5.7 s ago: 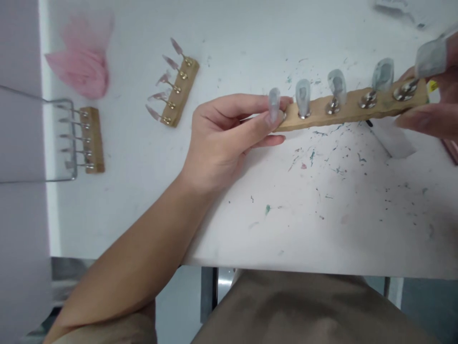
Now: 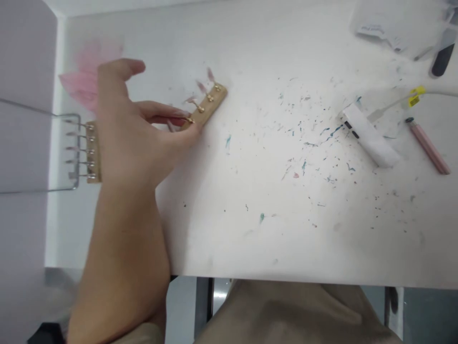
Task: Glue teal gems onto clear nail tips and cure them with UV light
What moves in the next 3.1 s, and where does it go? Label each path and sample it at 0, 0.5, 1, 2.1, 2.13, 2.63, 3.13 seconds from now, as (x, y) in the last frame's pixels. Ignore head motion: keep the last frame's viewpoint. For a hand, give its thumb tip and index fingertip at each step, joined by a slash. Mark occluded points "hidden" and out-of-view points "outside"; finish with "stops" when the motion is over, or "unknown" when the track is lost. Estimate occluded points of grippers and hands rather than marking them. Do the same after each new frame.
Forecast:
wooden stand with pink nail tips: (202, 113) (315, 156) (326, 156) (294, 153) (293, 153) (303, 155) (303, 155)
pink nail tip on gold peg: (211, 76) (354, 142) (358, 159) (359, 166) (359, 167) (356, 183) (371, 178)
left hand: (266, 143)/(241, 80) (286, 174)/(302, 103) (299, 183)/(312, 106) (275, 169)/(289, 123) (276, 168)/(287, 121) (307, 207)/(293, 174) (409, 210)/(363, 173)

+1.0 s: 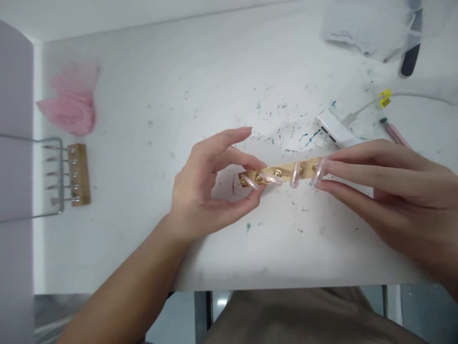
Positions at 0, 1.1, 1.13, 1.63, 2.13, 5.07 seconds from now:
wooden stand with pink nail tips: (283, 174) (269, 164) (269, 164) (269, 170) stops
pink nail tip on gold peg: (319, 172) (330, 174) (330, 175) (326, 192) (335, 189) (307, 191)
left hand: (274, 195)/(263, 129) (257, 179)/(261, 135) (257, 178)/(260, 133) (278, 221)/(262, 189) (368, 221)/(328, 184) (331, 193)/(316, 198)

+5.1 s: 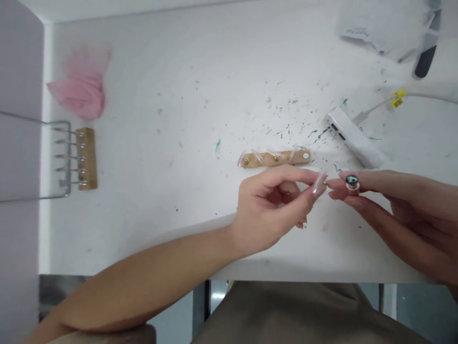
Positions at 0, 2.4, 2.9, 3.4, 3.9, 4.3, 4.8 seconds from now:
pink nail tip on gold peg: (319, 183) (319, 175) stops
small shiny metal cylinder tool: (352, 183) (332, 180) (340, 171) (331, 182) (327, 188) (335, 174) (340, 171)
left hand: (346, 186)/(327, 192) (329, 180)/(337, 180) (334, 183)/(335, 187) (345, 189)/(332, 184) (331, 179)/(335, 181) (328, 182)/(335, 185) (326, 183)/(332, 185)
right hand: (349, 203)/(330, 182) (342, 193)/(327, 180) (345, 188)/(332, 169) (343, 191)/(327, 179) (339, 197)/(323, 184) (342, 192)/(334, 177) (346, 191)/(337, 173)

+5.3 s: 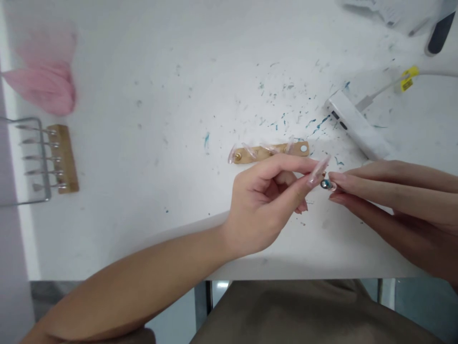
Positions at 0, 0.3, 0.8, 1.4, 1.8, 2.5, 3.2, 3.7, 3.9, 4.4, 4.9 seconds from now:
small shiny metal cylinder tool: (327, 184) (326, 184) (339, 167) (335, 170) (329, 179) (333, 172) (334, 171) (324, 185) (324, 185) (334, 170) (336, 167)
left hand: (322, 177)/(338, 178) (326, 177)/(334, 179) (323, 179)/(327, 181) (323, 179)/(331, 183) (326, 177)/(332, 181) (326, 178)/(331, 183) (324, 180)/(330, 186) (328, 177)/(330, 178) (322, 176)/(331, 178) (337, 180)/(330, 187) (344, 179)/(326, 187)
right hand: (345, 197)/(334, 183) (342, 207)/(329, 183) (348, 193)/(336, 166) (356, 209)/(353, 169) (344, 198)/(329, 180) (342, 188)/(329, 171) (345, 189)/(329, 172) (340, 200)/(325, 183) (340, 198)/(327, 182) (344, 189)/(333, 171) (345, 186)/(335, 169)

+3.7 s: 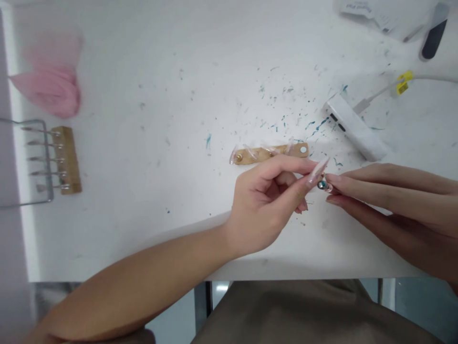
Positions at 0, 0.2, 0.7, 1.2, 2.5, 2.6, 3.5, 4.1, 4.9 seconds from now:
small shiny metal cylinder tool: (324, 185) (324, 185) (333, 170) (336, 167) (337, 168) stops
left hand: (328, 178)/(330, 179) (322, 177)/(331, 178) (336, 180)/(330, 187) (344, 179)/(326, 187) (339, 180)/(326, 184) (342, 180)/(325, 185) (323, 178)/(329, 183) (324, 178)/(329, 180) (328, 177)/(328, 180)
right hand: (340, 200)/(325, 183) (340, 198)/(326, 182) (343, 189)/(333, 171) (344, 186)/(335, 169) (344, 196)/(335, 171) (346, 190)/(333, 173) (348, 192)/(333, 170) (346, 190)/(331, 170) (345, 188)/(333, 171)

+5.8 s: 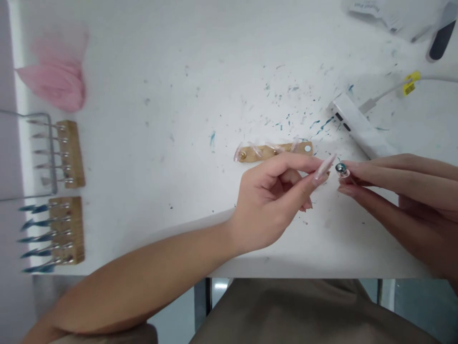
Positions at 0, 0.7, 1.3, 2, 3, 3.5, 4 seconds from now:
pink nail tip on gold peg: (325, 168) (323, 166) (323, 164) (318, 161) (322, 166) (322, 170) (332, 172)
small shiny metal cylinder tool: (342, 170) (340, 172) (334, 177) (346, 168) (362, 160) (365, 158) (367, 155)
left hand: (335, 176)/(334, 180) (333, 174)/(332, 178) (345, 176)/(332, 182) (345, 178)/(325, 178) (365, 193)/(329, 190) (373, 196)/(323, 190) (351, 185)/(333, 189)
right hand: (356, 199)/(351, 170) (347, 190)/(338, 173) (344, 190)/(332, 175) (351, 189)/(339, 164) (350, 187)/(341, 159) unknown

